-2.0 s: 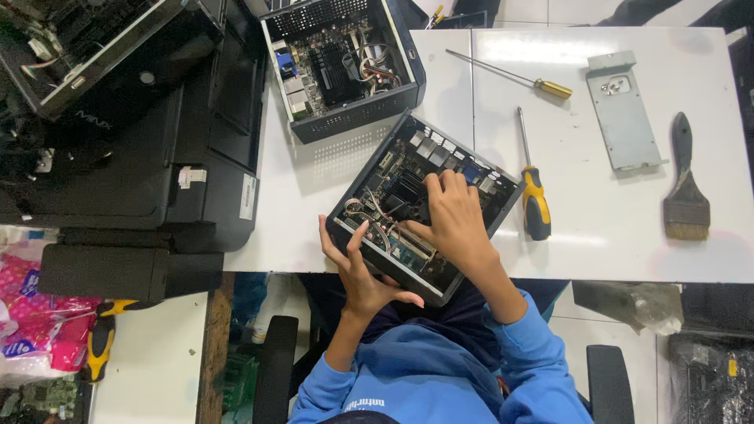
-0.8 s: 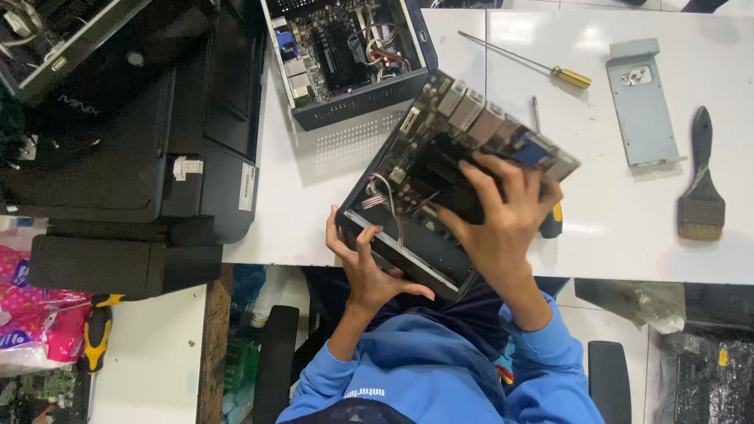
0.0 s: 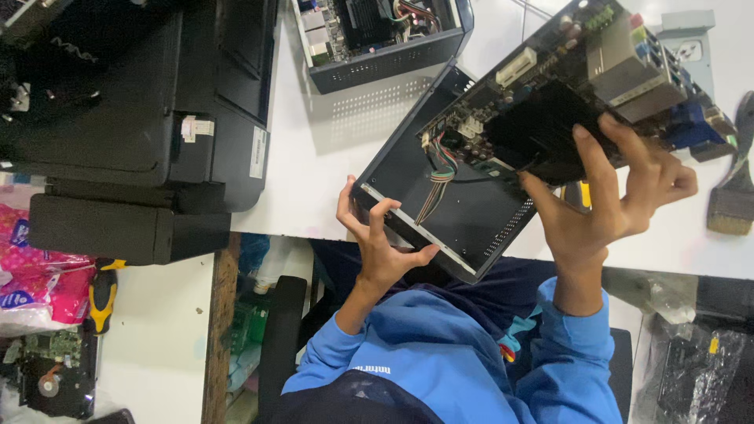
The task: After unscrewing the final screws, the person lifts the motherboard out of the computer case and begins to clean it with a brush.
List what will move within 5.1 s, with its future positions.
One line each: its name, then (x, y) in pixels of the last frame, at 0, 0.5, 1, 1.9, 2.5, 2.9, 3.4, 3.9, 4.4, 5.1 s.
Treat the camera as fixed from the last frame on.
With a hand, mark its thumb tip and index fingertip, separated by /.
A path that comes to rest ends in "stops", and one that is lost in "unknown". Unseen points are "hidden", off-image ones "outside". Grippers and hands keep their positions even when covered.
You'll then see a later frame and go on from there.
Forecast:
motherboard with black heatsink and fan: (571, 112) (567, 190) (468, 146) (463, 147) (467, 159) (471, 158) (469, 151) (475, 155) (472, 152) (456, 151)
black open computer case: (448, 183) (470, 179) stops
bundle of coloured case wires: (439, 174) (439, 174) (439, 174) (439, 174) (439, 174) (474, 234) hidden hidden hidden hidden
left hand: (438, 243)/(398, 206) (409, 252)/(379, 205) (380, 216)/(448, 108) (465, 169)/(453, 76) (472, 173)/(468, 88) (480, 174)/(482, 85) (467, 193)/(474, 104) (463, 200)/(485, 106) (467, 193)/(480, 105) (468, 288)/(454, 185)
right hand: (513, 167)/(575, 130) (517, 226)/(547, 222) (479, 180)/(500, 145) (455, 184)/(478, 123) (461, 196)/(482, 140) (458, 250)/(464, 227) (456, 230)/(466, 244) (463, 229)/(466, 239) (455, 230)/(463, 233) (451, 242)/(454, 234)

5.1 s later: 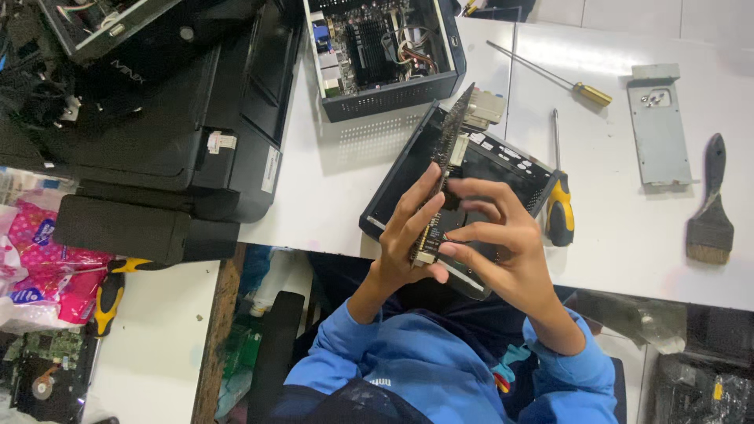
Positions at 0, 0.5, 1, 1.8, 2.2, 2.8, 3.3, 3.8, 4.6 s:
left hand: (454, 290)/(443, 197) (447, 279)/(431, 194) (411, 261)/(412, 183) (441, 289)/(444, 208) (441, 288)/(446, 207) (442, 277)/(447, 207) (429, 250)/(435, 185) (439, 254)/(450, 190) (440, 260)/(452, 199)
right hand: (440, 247)/(443, 240) (441, 240)/(439, 245) (453, 254)/(450, 268) (430, 251)/(440, 255) (435, 246)/(436, 246) (439, 245)/(438, 252) (445, 221)/(438, 234) (458, 228)/(451, 240) (463, 235)/(455, 246)

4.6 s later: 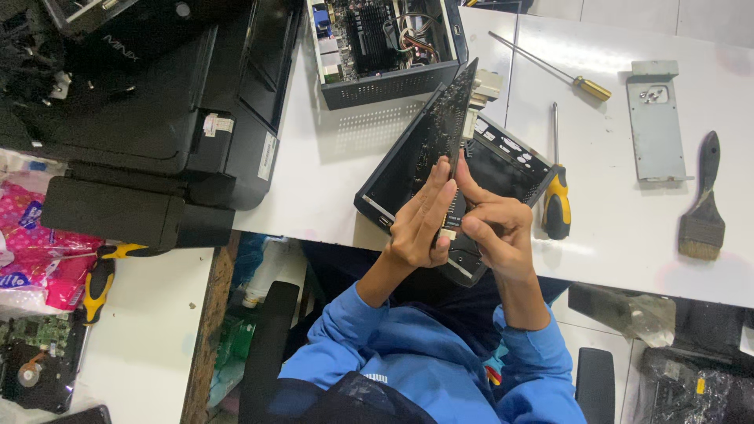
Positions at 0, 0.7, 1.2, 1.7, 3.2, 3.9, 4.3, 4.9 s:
motherboard with black heatsink and fan: (451, 147) (439, 147) (441, 142) (461, 144) (518, 168) (504, 206) (513, 205) (538, 195)
bundle of coloured case wires: hidden (452, 198) (452, 198) (452, 198) (452, 198) (444, 199) (435, 196) (446, 188)
left hand: (442, 245)/(455, 183) (396, 220)/(419, 164) (388, 220)/(412, 165) (404, 230)/(429, 175) (367, 123)/(421, 110) (444, 199)/(444, 220) (426, 194)/(433, 185) (387, 171)/(406, 156)
right hand: (465, 222)/(455, 233) (487, 224)/(464, 233) (516, 201)/(479, 189) (522, 125)/(511, 85) (562, 217)/(624, 191) (517, 262)/(551, 250) (535, 266)/(594, 246) (547, 256)/(610, 251)

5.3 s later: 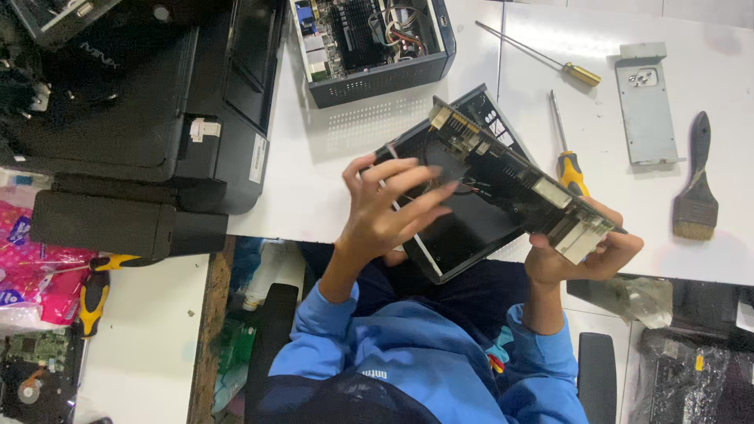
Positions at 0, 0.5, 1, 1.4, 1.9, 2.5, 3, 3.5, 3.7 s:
motherboard with black heatsink and fan: (521, 179) (512, 188) (532, 165) (591, 129) (623, 133) (564, 151) (518, 196) (481, 191) (473, 193)
black open computer case: (459, 186) (459, 186) (459, 186) (459, 186) (441, 191) (360, 190) (345, 192) (338, 182) (339, 180)
bundle of coloured case wires: (454, 185) (447, 167) (458, 158) (440, 148) (328, 149) stops
left hand: (452, 203)/(451, 185) (429, 165)/(436, 165) (441, 175)/(418, 130) (446, 153)/(439, 131) (392, 254)/(387, 247) (300, 297)/(299, 252) (274, 267)/(283, 252) (257, 253)/(275, 244) (255, 248)/(277, 242)
right hand: (533, 240)/(593, 233) (529, 249)/(589, 237) (560, 236)/(603, 224) (674, 196)/(675, 155) (701, 203)/(682, 162) (634, 181)/(665, 181) (563, 183)/(602, 157) (515, 164)/(534, 144) (508, 164)/(526, 144)

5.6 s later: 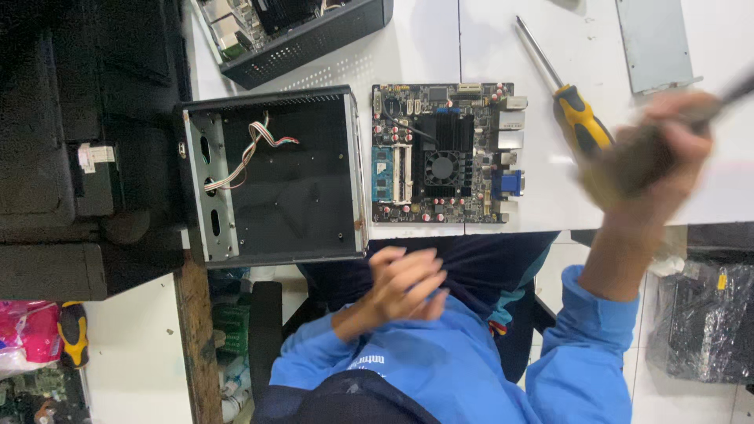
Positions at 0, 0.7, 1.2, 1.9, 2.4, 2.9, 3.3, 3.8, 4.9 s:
motherboard with black heatsink and fan: (444, 153) (438, 140) (436, 133) (439, 135) (443, 140) (442, 145) (444, 140) (443, 141) (445, 132)
dark-handled paint brush: (666, 139) outside (463, 81) (466, 60) (473, 69) (477, 84) (520, 80) (487, 73) (487, 60)
left hand: (434, 300)/(436, 277) (469, 215)/(463, 179) (468, 213)/(465, 178) (468, 216)/(465, 181) (469, 215)/(463, 184) (471, 218)/(465, 186) (470, 219)/(467, 182) (471, 219)/(461, 191) (467, 215)/(465, 179)
right hand: (673, 130)/(692, 103) (487, 65)/(514, 55) (453, 132)/(476, 139) (446, 124)/(469, 136) (436, 116)/(452, 119) (430, 119)/(450, 134) (458, 120)/(476, 129) (437, 111)/(452, 115) (443, 107)/(456, 117)

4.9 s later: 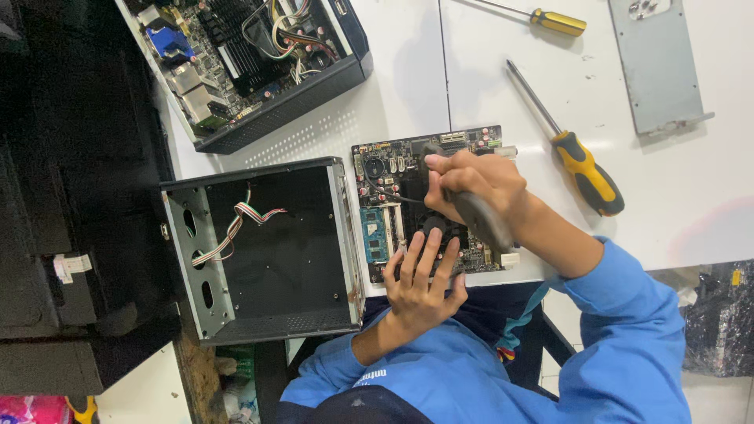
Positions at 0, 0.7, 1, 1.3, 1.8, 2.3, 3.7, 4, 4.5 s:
motherboard with black heatsink and fan: (431, 205) (411, 220) (413, 229) (419, 226) (427, 216) (425, 219) (422, 246) (429, 227) (437, 242)
dark-handled paint brush: (462, 200) (524, 147) (427, 228) (413, 236) (445, 271) (400, 270) (520, 310) (484, 338) (623, 275)
left hand: (462, 276)/(458, 241) (443, 293)/(454, 275) (440, 301)/(452, 284) (444, 299)/(453, 280) (439, 293)/(448, 280) (439, 292)/(455, 276) (429, 314)/(434, 299) (433, 255)/(416, 218) (447, 265)/(414, 222)
right hand: (428, 176)/(442, 187) (505, 129)/(538, 121) (388, 220)/(401, 223) (380, 216)/(391, 230) (412, 252)/(424, 264) (372, 271)/(357, 243) (478, 307)/(465, 287) (476, 331)/(451, 311) (559, 250)/(569, 242)

